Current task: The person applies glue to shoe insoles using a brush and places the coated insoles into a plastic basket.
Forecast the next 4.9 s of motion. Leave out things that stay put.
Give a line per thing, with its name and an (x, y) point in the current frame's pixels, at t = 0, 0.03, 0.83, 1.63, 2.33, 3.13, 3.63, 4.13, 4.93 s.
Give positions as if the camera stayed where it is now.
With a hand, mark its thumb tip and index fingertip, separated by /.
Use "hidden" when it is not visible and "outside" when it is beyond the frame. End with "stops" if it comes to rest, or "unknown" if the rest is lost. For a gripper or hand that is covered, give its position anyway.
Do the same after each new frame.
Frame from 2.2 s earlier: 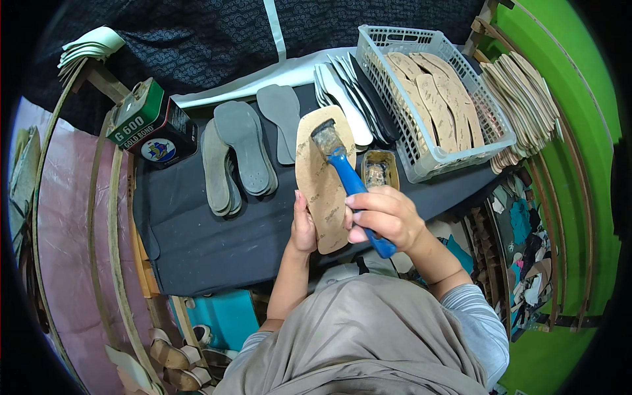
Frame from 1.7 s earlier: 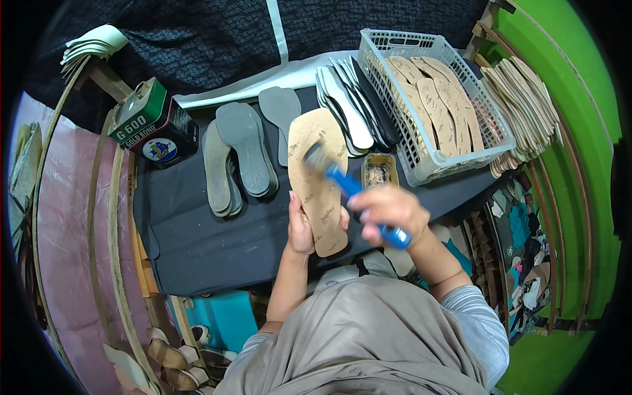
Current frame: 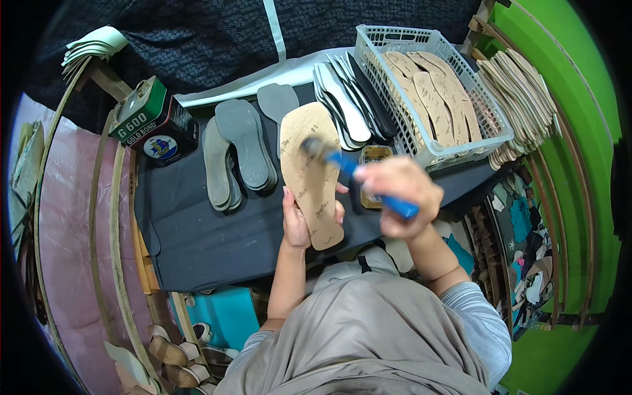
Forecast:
blue-handled glue brush: (355, 173) (369, 156) (380, 150) (361, 185) (370, 167) (349, 186) (336, 196) (351, 218) (327, 212)
tan insole with dark markings: (311, 176) (313, 175) (314, 179) (312, 179) (303, 176) (292, 170) (276, 165) (254, 168) (283, 164)
left hand: (278, 185)/(328, 172) (279, 186)/(330, 172) (279, 190)/(332, 175) (281, 189)/(329, 174) (272, 190)/(321, 169) (264, 189)/(308, 159) (255, 184)/(283, 147) (235, 185)/(254, 149) (261, 179)/(292, 150)
right hand: (373, 199)/(364, 186) (379, 190)/(372, 175) (397, 184)/(389, 164) (373, 224)/(367, 208) (389, 193)/(384, 182) (364, 217)/(356, 198) (358, 220)/(349, 205) (375, 226)/(364, 220) (347, 230)/(334, 219)

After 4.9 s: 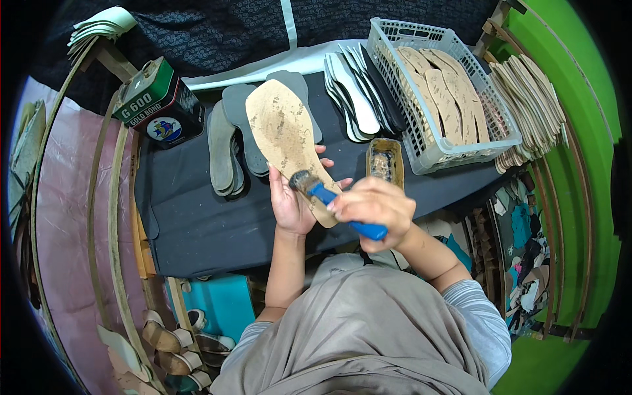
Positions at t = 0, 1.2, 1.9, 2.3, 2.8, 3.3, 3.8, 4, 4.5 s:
blue-handled glue brush: (334, 202) (354, 179) (360, 165) (361, 199) (339, 200) (336, 173) (329, 236) (362, 219) (384, 176)
tan insole with dark markings: (290, 151) (299, 152) (309, 153) (296, 149) (311, 146) (320, 144) (283, 144) (264, 143) (287, 145)
left hand: (267, 165)/(300, 137) (269, 163)/(309, 133) (278, 167)/(322, 144) (268, 165)/(303, 134) (282, 159)/(323, 137) (288, 160)/(329, 145) (258, 155)/(288, 127) (243, 154)/(262, 122) (259, 157)/(291, 125)
right hand: (353, 222)/(342, 209) (371, 202)/(365, 188) (378, 193)/(374, 182) (375, 221)/(368, 212) (348, 225)/(343, 218) (340, 192)/(343, 189) (348, 246)/(334, 245) (384, 220)/(368, 215) (395, 185)/(384, 175)

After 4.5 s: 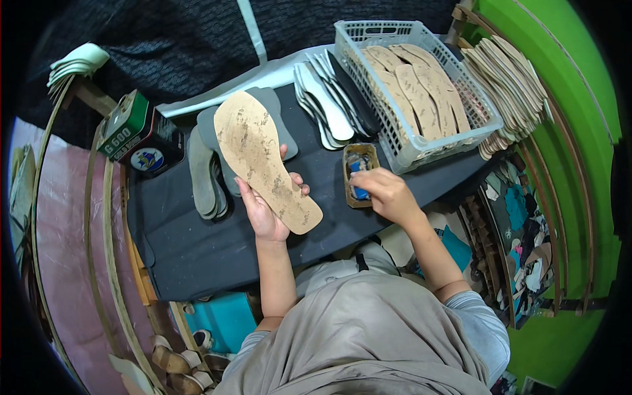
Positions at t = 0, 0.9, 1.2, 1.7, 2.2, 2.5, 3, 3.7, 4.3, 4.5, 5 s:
blue-handled glue brush: (359, 182) (365, 187) (365, 187) (365, 187) (365, 187) (365, 187) (365, 187) (365, 186) (373, 175) (371, 170) (283, 207)
tan insole with dark markings: (260, 164) (383, 88) (449, 76) (441, 94) (448, 93) stops
gray-backed tan insole with brown spot: (278, 119) (278, 119) (278, 119) (278, 119) (278, 119) (278, 119) (263, 120) (257, 138) (272, 182) (266, 183) (273, 177)
left hand: (233, 179)/(260, 144) (362, 153)/(317, 118) (327, 165)/(305, 130) (337, 201)/(339, 174) (336, 209)/(339, 195) (306, 171)/(304, 171) (289, 141)/(266, 126) (279, 173)/(262, 133) (270, 209)/(269, 168) (269, 209)/(266, 171) (282, 204)/(259, 171)
right hand: (373, 188)/(360, 180) (408, 156)/(423, 99) (448, 97)/(463, 72) (443, 123)/(454, 101) (454, 110)/(463, 100) (445, 119)/(441, 107) (402, 159)/(398, 145) (377, 216)/(359, 194) (380, 176)/(378, 168) (379, 174)/(375, 164) (295, 226)/(283, 216)

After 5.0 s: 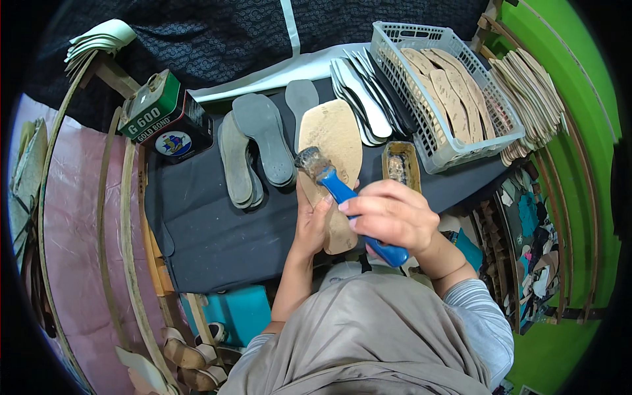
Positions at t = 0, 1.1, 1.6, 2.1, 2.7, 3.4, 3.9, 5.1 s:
blue-handled glue brush: (346, 198) (378, 150) (357, 189) (364, 158) (355, 183) (364, 200) (352, 200) (357, 220)
gray-backed tan insole with brown spot: (332, 168) (333, 178) (327, 180) (323, 175) (316, 174) (311, 176) (306, 178) (270, 174)
left hand: (331, 197)/(307, 161) (331, 200)/(320, 162) (323, 199)/(317, 164) (289, 188)/(332, 173) (284, 187)/(328, 170) (279, 191)/(325, 170) (271, 192)/(319, 168) (249, 190)/(273, 150)
right hand: (363, 217)/(360, 206) (385, 181)/(384, 162) (372, 207)/(371, 192) (363, 194)/(365, 179) (363, 211)/(364, 196) (371, 226)/(371, 210) (358, 225)/(360, 216) (367, 244)/(367, 229)

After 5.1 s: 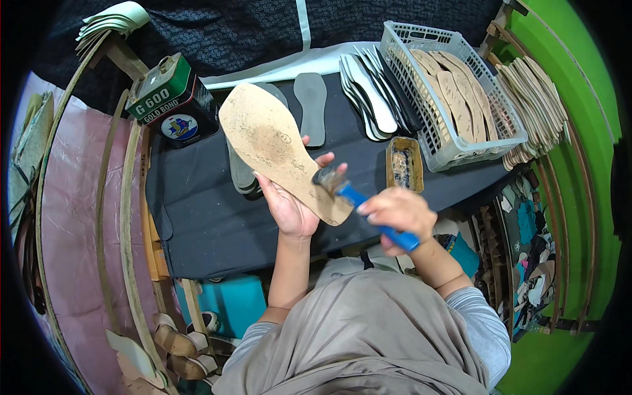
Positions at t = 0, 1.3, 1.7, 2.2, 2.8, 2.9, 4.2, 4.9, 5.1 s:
blue-handled glue brush: (361, 204) (375, 211) (348, 231) (384, 183) (419, 98) (440, 111) hidden (408, 174) (408, 174)
gray-backed tan insole with brown spot: (278, 156) (281, 156) (307, 152) (320, 159) (338, 165) (332, 164) (401, 97) (422, 105) (422, 108)
left hand: (254, 173)/(281, 135) (256, 172)/(283, 135) (275, 169)/(314, 141) (288, 170)/(333, 153) (300, 172)/(347, 167) (297, 170)/(345, 164) (402, 124)/(374, 95) (378, 146)/(379, 130) (374, 148)/(377, 135)
right hand: (370, 231)/(371, 214) (383, 230)/(382, 220) (366, 249)/(360, 240) (395, 211)/(395, 190) (436, 113)/(435, 101) (452, 121)/(455, 109) (428, 164)/(446, 109) (411, 85)/(421, 83) (406, 80)/(418, 80)

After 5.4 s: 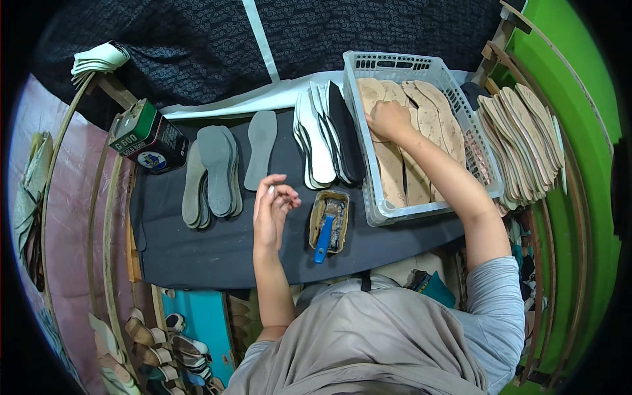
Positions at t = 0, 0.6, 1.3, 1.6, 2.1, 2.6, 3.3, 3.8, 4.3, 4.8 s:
blue-handled glue brush: (325, 232) (325, 232) (332, 218) (338, 213) (339, 224) (352, 233) (265, 250) (239, 262) (253, 262) (262, 258)
gray-backed tan insole: (261, 148) (263, 143) (257, 195) (253, 204) (245, 203) (242, 207) (264, 226) (272, 223) (264, 221) (259, 220)
left hand: (270, 188)/(281, 177) (276, 161)/(266, 142) (235, 198)/(270, 194) (233, 208)/(265, 200) (225, 209)/(258, 200) (218, 211)/(262, 211) (237, 227)/(280, 227) (243, 224)/(281, 218) (236, 222)/(282, 228) (232, 222)/(280, 227)
right hand: (365, 116)/(381, 116) (392, 126)/(399, 102) (333, 229)/(335, 218) (339, 214)/(345, 207) (339, 220)/(346, 218) (373, 268)/(385, 237) (257, 304)/(281, 268) (242, 294)/(247, 281) (249, 306)/(261, 281) (257, 295)/(268, 277)

